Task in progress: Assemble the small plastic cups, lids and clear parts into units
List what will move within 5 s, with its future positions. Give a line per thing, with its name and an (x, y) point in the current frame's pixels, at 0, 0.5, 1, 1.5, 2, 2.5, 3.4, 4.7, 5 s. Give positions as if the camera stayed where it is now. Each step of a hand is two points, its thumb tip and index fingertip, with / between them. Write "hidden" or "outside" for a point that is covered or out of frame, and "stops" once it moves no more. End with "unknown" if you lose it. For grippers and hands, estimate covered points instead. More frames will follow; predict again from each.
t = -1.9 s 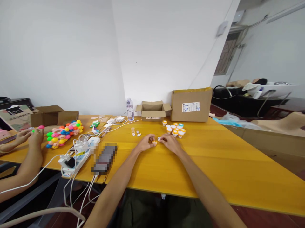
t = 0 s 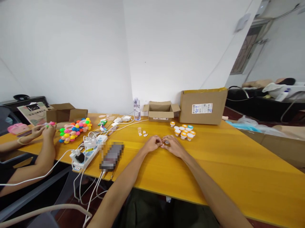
small white plastic cup: hidden hidden (166, 143) hidden hidden hidden (162, 140) (150, 136) (149, 135)
left hand: (161, 144)/(163, 146) (162, 144)/(162, 146) (161, 145)/(162, 146) (161, 144)/(162, 145) (156, 138)/(157, 139) (150, 136)/(151, 137) (152, 138)/(154, 139) (151, 138)/(153, 136) (146, 138)/(151, 135)

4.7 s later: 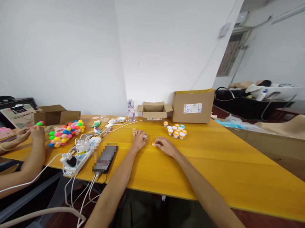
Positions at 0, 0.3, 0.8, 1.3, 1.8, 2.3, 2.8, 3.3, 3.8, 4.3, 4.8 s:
left hand: (145, 139)/(147, 136) (141, 139)/(146, 135) (155, 145)/(156, 143) (157, 146)/(155, 145) (156, 146)/(155, 145) (156, 145)/(155, 145) (156, 145)/(156, 146) (156, 146)/(156, 146) (156, 144)/(155, 145) stops
right hand: (154, 144)/(153, 146) (155, 144)/(154, 146) (156, 143)/(155, 145) (156, 143)/(155, 145) (157, 143)/(156, 145) (158, 143)/(156, 145) (158, 142)/(157, 145) (159, 141)/(159, 143) (157, 142)/(156, 143) (155, 144)/(154, 143) (155, 144)/(155, 144)

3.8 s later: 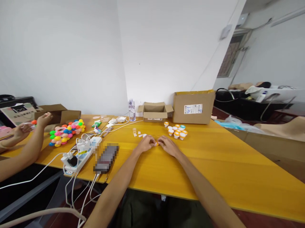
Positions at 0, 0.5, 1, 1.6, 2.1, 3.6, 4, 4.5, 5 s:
left hand: (156, 145)/(155, 145) (156, 145)/(156, 145) (154, 144)/(155, 145) (153, 144)/(154, 145) (152, 144)/(153, 145) (151, 145)/(154, 146) (151, 146)/(154, 146) (141, 140)/(144, 140) (140, 139)/(143, 138)
right hand: (158, 142)/(156, 143) (156, 144)/(154, 143) (155, 144)/(155, 144) (153, 145)/(154, 145) (152, 146)/(153, 145) (154, 145)/(153, 145) (153, 145)/(153, 145) (150, 147)/(151, 144) (152, 145)/(151, 143)

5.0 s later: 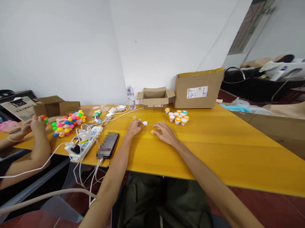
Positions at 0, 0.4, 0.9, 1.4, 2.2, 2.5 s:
orange plastic lid: (152, 132) (153, 132) (154, 130) (153, 130) (142, 122) (137, 122)
left hand: (140, 126)/(143, 126) (149, 129)/(152, 125) (156, 133)/(157, 128) (154, 133)/(157, 128) (145, 122)/(147, 122) (138, 120)/(139, 121)
right hand: (152, 131)/(151, 130) (154, 131)/(152, 134) (155, 128)/(152, 130) (156, 131)/(151, 131) (157, 126)/(155, 123) (154, 132)/(153, 130)

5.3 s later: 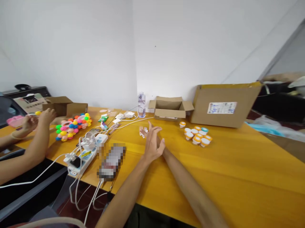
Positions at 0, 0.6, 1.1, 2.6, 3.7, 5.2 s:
white cup with orange lid: (183, 125) (183, 125) (178, 125) (171, 146) stops
left hand: (163, 139)/(164, 130) (169, 147)/(169, 141) (163, 137)/(162, 132) (169, 141)/(167, 144) (170, 142)/(167, 145) (171, 144)/(169, 143)

